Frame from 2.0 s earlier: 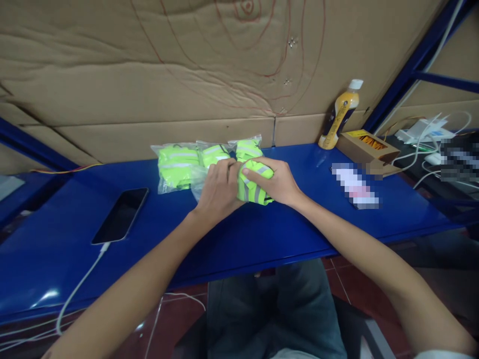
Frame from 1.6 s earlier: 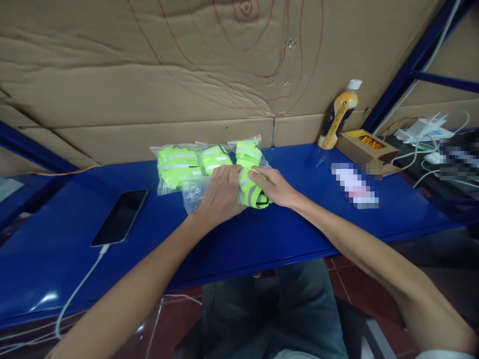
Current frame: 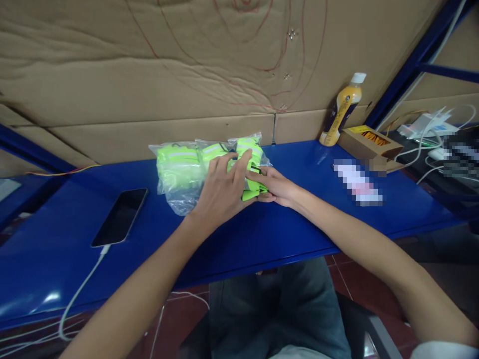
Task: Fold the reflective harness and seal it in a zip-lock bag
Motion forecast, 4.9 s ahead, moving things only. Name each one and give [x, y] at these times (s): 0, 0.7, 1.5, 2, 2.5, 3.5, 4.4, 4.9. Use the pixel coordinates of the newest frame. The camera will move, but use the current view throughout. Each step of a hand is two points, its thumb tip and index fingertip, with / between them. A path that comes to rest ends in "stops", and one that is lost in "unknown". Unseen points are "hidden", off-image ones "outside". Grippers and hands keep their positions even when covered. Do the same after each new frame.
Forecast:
neon yellow reflective harness: [251, 184] [248, 190] [232, 175] [206, 190] [226, 205] [244, 178] [244, 184] [241, 187]
clear zip-lock bag: [196, 189] [206, 190] [224, 178] [210, 189] [225, 195] [243, 171] [244, 178] [240, 181]
left hand: [256, 187]/[250, 151] [238, 190]/[246, 172] [242, 181]/[235, 160] [230, 187]/[244, 171] [208, 150]/[214, 144] [248, 174]/[243, 159] [240, 167]/[247, 155] [230, 158]/[236, 163]
right hand: [238, 176]/[251, 181] [235, 188]/[240, 184] [239, 178]/[237, 170] [235, 209]/[233, 210] [232, 181]/[237, 172] [240, 174]/[241, 158] [241, 178]/[239, 174] [251, 160]/[259, 160]

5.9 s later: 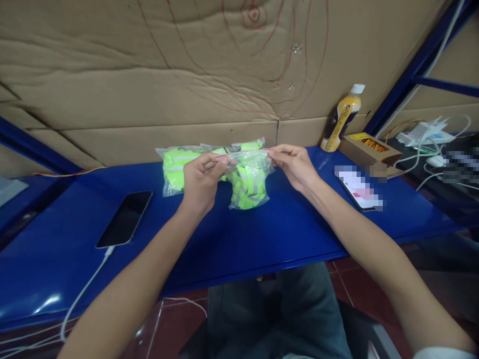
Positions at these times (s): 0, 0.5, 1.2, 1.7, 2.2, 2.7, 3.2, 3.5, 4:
neon yellow reflective harness: [249, 183] [251, 184] [250, 188] [252, 190] [252, 190] [276, 140] [283, 155] [284, 159] [280, 156]
clear zip-lock bag: [249, 179] [250, 180] [250, 184] [252, 186] [252, 186] [276, 136] [283, 152] [284, 157] [281, 155]
left hand: [235, 159]/[229, 162] [237, 160]/[232, 161] [242, 164]/[237, 163] [250, 168]/[245, 166] [243, 164]/[241, 163] [224, 157]/[216, 143] [221, 165]/[207, 149] [218, 167]/[207, 155] [220, 167]/[214, 155]
right hand: [267, 153]/[270, 156] [264, 157]/[270, 160] [253, 164]/[258, 162] [248, 168]/[253, 166] [250, 166]/[253, 159] [275, 145]/[277, 144] [270, 159]/[276, 143] [266, 163]/[270, 151] [258, 169]/[262, 149]

